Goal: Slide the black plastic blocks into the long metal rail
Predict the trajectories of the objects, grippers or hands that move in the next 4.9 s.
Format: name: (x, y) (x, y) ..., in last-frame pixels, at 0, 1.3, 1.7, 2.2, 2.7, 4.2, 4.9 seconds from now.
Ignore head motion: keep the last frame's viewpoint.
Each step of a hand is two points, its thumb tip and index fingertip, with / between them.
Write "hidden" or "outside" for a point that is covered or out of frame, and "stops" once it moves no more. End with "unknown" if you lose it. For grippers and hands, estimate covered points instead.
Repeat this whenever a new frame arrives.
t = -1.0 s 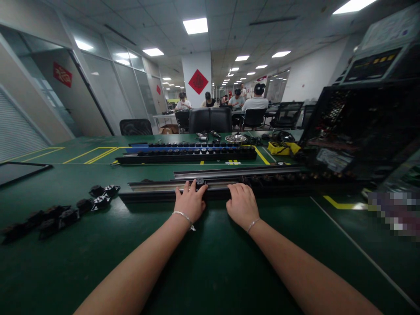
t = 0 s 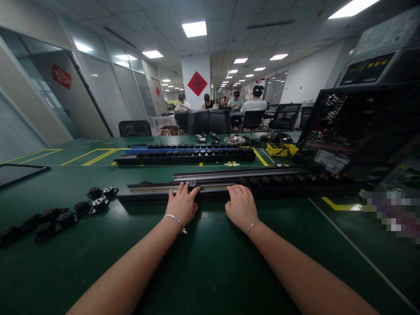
black plastic block: (192, 185) (179, 185) (177, 186) (173, 185) (164, 186) (143, 186) (136, 187)
left hand: (195, 203)/(199, 188) (181, 203)/(185, 189) (179, 203)/(183, 189) (176, 203)/(179, 189) (170, 202)/(172, 190) (149, 200)/(151, 190) (141, 202)/(142, 191)

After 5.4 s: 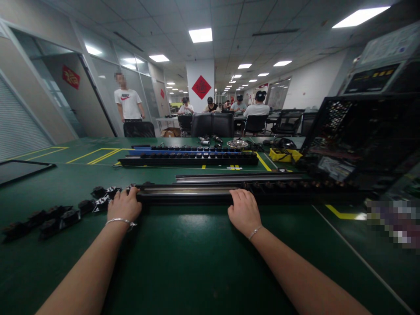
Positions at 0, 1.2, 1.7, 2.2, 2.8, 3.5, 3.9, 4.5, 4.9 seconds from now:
black plastic block: (132, 189) hidden (110, 197) (107, 199) (102, 202) stops
black plastic block: hidden hidden hidden hidden hidden hidden (238, 187) (230, 186) (224, 186)
right hand: (233, 204)/(230, 191) (234, 204)/(230, 191) (234, 205)/(230, 191) (234, 204)/(230, 191) (237, 200)/(233, 187) (241, 199)/(240, 182) (239, 200)/(237, 184) (236, 202)/(231, 184) (235, 205)/(227, 186)

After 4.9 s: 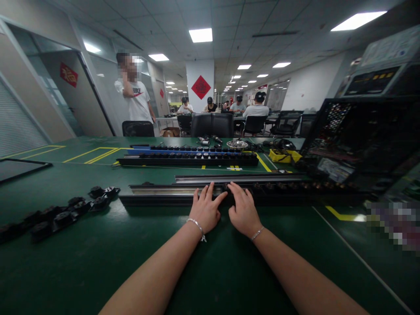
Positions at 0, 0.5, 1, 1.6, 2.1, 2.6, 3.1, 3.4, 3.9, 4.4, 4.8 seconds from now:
black plastic block: (224, 187) (220, 187) (217, 187) (211, 188) (203, 187) (199, 187) (187, 187) (182, 188) (172, 188) (162, 189) (155, 189)
left hand: (217, 211)/(227, 193) (218, 210)/(227, 189) (219, 206)/(224, 191) (214, 204)/(216, 191) (208, 203)/(209, 191) (202, 202)/(203, 192) (191, 201)/(193, 193) (185, 202)/(187, 193) (175, 201)/(177, 192) (165, 202)/(167, 192) (158, 201)/(159, 192)

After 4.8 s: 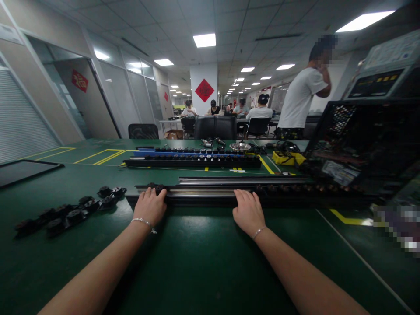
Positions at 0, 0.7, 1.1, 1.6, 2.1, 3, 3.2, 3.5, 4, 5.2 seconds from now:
black plastic block: (159, 189) (148, 188) (141, 189) (134, 190) (129, 191) (117, 198) stops
left hand: (162, 201)/(164, 193) (151, 202)/(152, 194) (145, 201)/(147, 194) (139, 201)/(140, 194) (132, 200)/(134, 192) (121, 206)/(120, 198) (121, 206)/(120, 201) (128, 199)/(127, 191) (201, 203)/(199, 191) (212, 205)/(213, 193)

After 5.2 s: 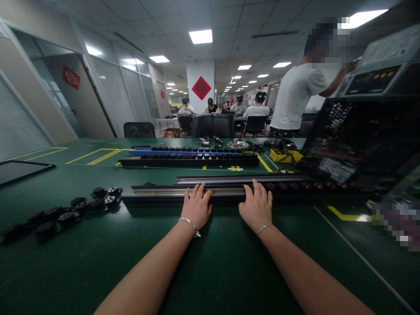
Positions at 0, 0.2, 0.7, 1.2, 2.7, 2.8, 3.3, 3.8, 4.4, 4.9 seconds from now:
black plastic block: (251, 186) (250, 187) (246, 187) (242, 187) (222, 189) (222, 189) (220, 189) (223, 188) (218, 188) (216, 188)
left hand: (211, 204)/(211, 193) (210, 205)/(211, 192) (210, 205)/(212, 192) (209, 206)/(211, 192) (219, 214)/(230, 194) (220, 214)/(230, 194) (222, 212)/(228, 191) (222, 210)/(230, 191) (217, 208)/(225, 191) (216, 208)/(223, 191)
right hand: (246, 202)/(245, 186) (246, 201)/(245, 186) (244, 201)/(241, 186) (242, 200)/(240, 184) (236, 206)/(227, 185) (235, 206)/(226, 185) (233, 207)/(221, 187) (239, 205)/(231, 187) stops

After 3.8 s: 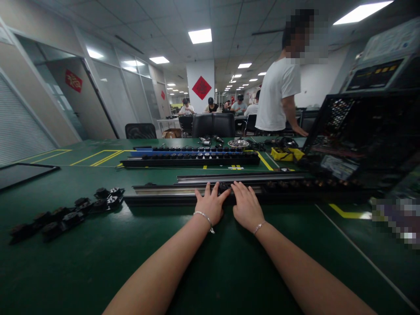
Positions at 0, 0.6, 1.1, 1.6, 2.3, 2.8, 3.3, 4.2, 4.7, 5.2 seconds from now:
black plastic block: (223, 187) (218, 187) (216, 187) (204, 187) (195, 187) (189, 187) (182, 188) (173, 188) (172, 188) (165, 188)
left hand: (222, 208)/(230, 190) (217, 206)/(225, 190) (216, 207)/(223, 190) (203, 206)/(210, 190) (192, 206)/(200, 190) (185, 206)/(194, 190) (179, 207)/(188, 190) (170, 206)/(178, 191) (169, 207)/(178, 191) (162, 206)/(170, 191)

